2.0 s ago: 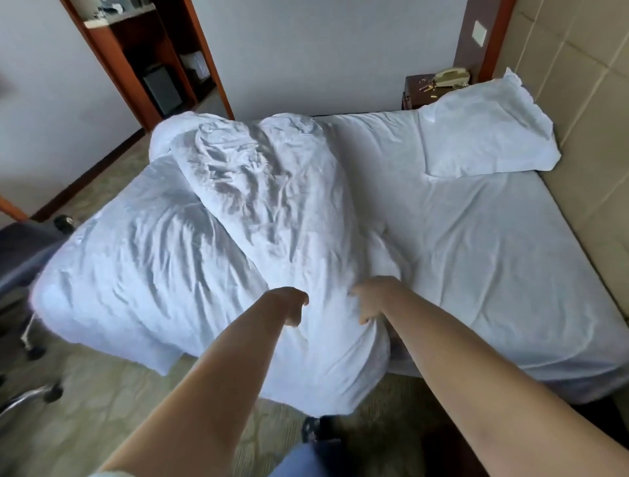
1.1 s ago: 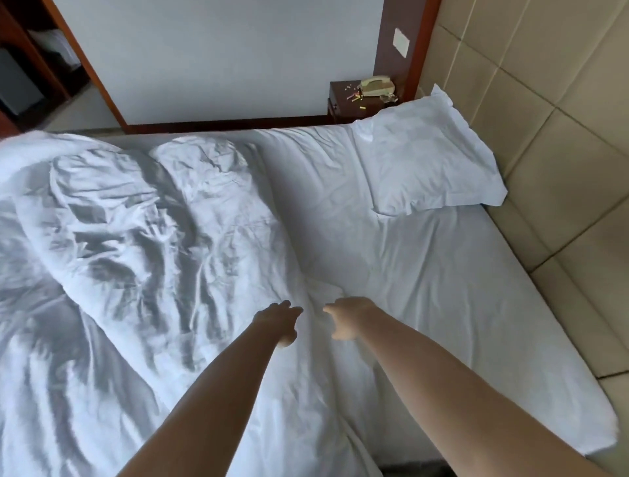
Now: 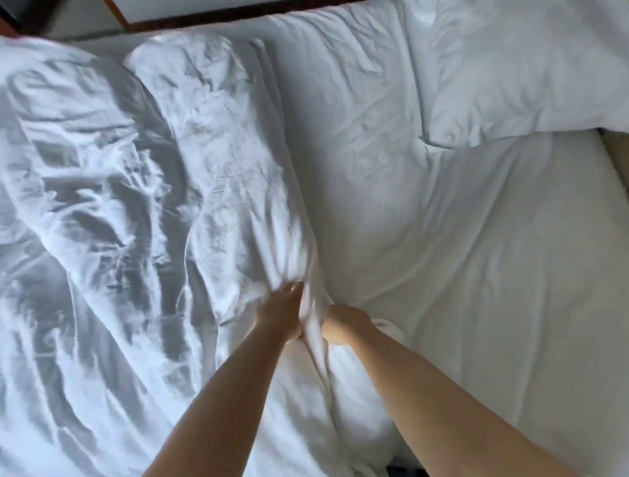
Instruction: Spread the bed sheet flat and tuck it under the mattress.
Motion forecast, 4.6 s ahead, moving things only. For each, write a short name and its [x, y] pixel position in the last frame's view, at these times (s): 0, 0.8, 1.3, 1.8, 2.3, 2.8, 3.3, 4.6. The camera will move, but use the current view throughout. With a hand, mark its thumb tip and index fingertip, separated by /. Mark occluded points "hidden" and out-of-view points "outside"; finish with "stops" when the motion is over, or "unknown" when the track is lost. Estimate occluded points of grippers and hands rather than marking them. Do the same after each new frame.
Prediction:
white quilt: [152, 266] [236, 265] [501, 128] [434, 253] [415, 260] [415, 260] [430, 288] [532, 250]
left hand: [294, 326]/[298, 280] [509, 378]/[495, 358] outside outside outside outside [589, 476]/outside outside
right hand: [330, 322]/[331, 314] outside unknown

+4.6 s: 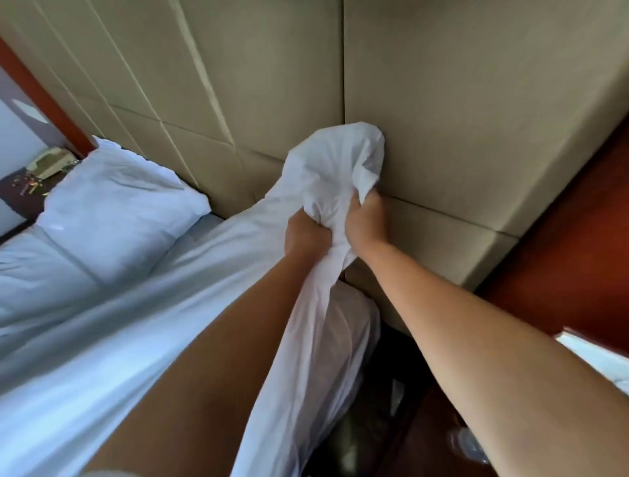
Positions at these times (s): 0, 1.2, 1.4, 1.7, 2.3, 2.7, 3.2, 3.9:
white quilt: [128, 339] outside stops
left hand: [321, 227]/[323, 227] outside outside unknown
right hand: [354, 190]/[351, 187] outside/[96, 463] outside unknown

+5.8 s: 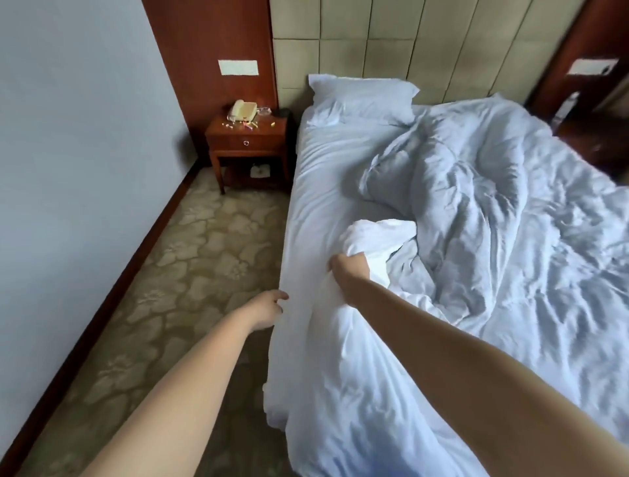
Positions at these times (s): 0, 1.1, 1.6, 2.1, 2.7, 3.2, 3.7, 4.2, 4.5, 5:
white quilt: [501, 256] [493, 256] [493, 256] [480, 251] [440, 203] [374, 186] [336, 162] [342, 170] [342, 170] [383, 152]
left hand: [275, 311]/[287, 296] [266, 182]/[286, 185] [328, 190]/[342, 199] [357, 210]/[369, 219] [343, 184]/[347, 190] [251, 160]/[263, 161] [207, 132]/[218, 138] [243, 124]/[253, 134] [273, 131]/[281, 141] [320, 151]/[331, 154]
right hand: [332, 262]/[338, 259] [295, 206]/[310, 214] [349, 215]/[360, 221] [382, 244]/[395, 246] [323, 186]/[329, 189] [246, 176]/[258, 180] [206, 160]/[214, 164] [224, 149]/[242, 149] [267, 146]/[280, 147] [322, 163]/[335, 169]

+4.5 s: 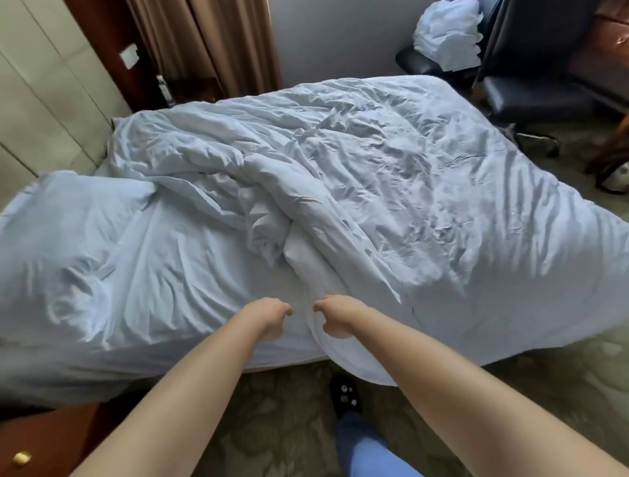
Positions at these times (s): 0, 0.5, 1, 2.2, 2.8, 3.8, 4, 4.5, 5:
white quilt: [364, 202] [330, 163] [333, 168] [243, 236] [177, 213] [150, 183] [124, 156] [8, 119] outside
left hand: [272, 320]/[293, 305] [267, 266]/[269, 253] [277, 227]/[298, 223] [35, 335]/[58, 329] [38, 319]/[54, 315] [118, 299]/[128, 285] [82, 268]/[95, 261] outside outside
right hand: [330, 320]/[313, 303] [305, 256]/[308, 243] [297, 249]/[330, 224] [118, 371]/[140, 354] [102, 304]/[110, 297] [97, 259]/[147, 258] [94, 229]/[121, 227] [5, 179]/[8, 180] outside

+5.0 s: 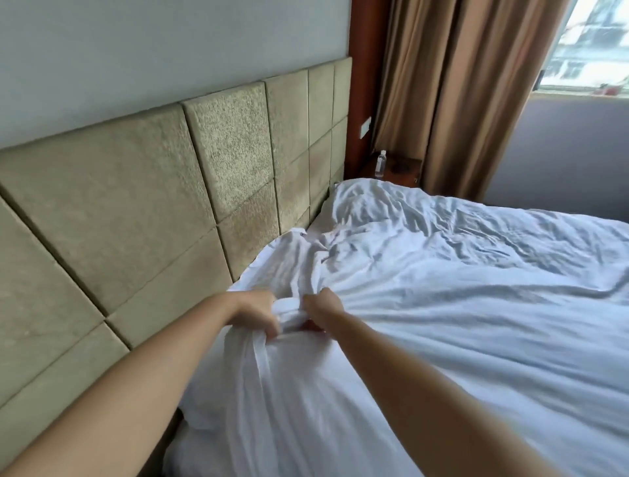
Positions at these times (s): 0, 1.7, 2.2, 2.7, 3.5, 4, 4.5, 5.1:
white quilt: [462, 315] [385, 342] [350, 262] [308, 251] [332, 339] [335, 397] [382, 434] outside
left hand: [275, 339]/[276, 331] [233, 309]/[250, 295] [196, 284]/[201, 284] [203, 315]/[200, 320] [232, 475]/[224, 445] [204, 421]/[188, 389] outside outside/[243, 476]
right hand: [301, 289]/[308, 299] [326, 237]/[322, 238] [261, 246]/[267, 250] [227, 261]/[231, 258] [248, 408]/[257, 404] [236, 453]/[250, 410] [275, 427]/[288, 450] [304, 436]/[309, 428]

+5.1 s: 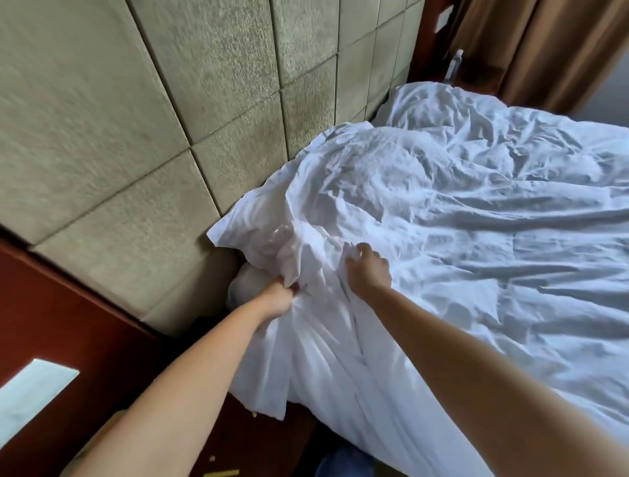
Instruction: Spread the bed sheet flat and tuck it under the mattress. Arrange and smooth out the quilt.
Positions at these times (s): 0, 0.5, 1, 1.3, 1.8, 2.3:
white quilt: [482, 256] [548, 310] outside outside hidden hidden
left hand: [300, 282]/[298, 279] [341, 271]/[326, 276] outside/[335, 435] outside outside outside
right hand: [351, 253]/[355, 254] [335, 366]/[333, 349] [398, 431]/[391, 429] outside outside outside

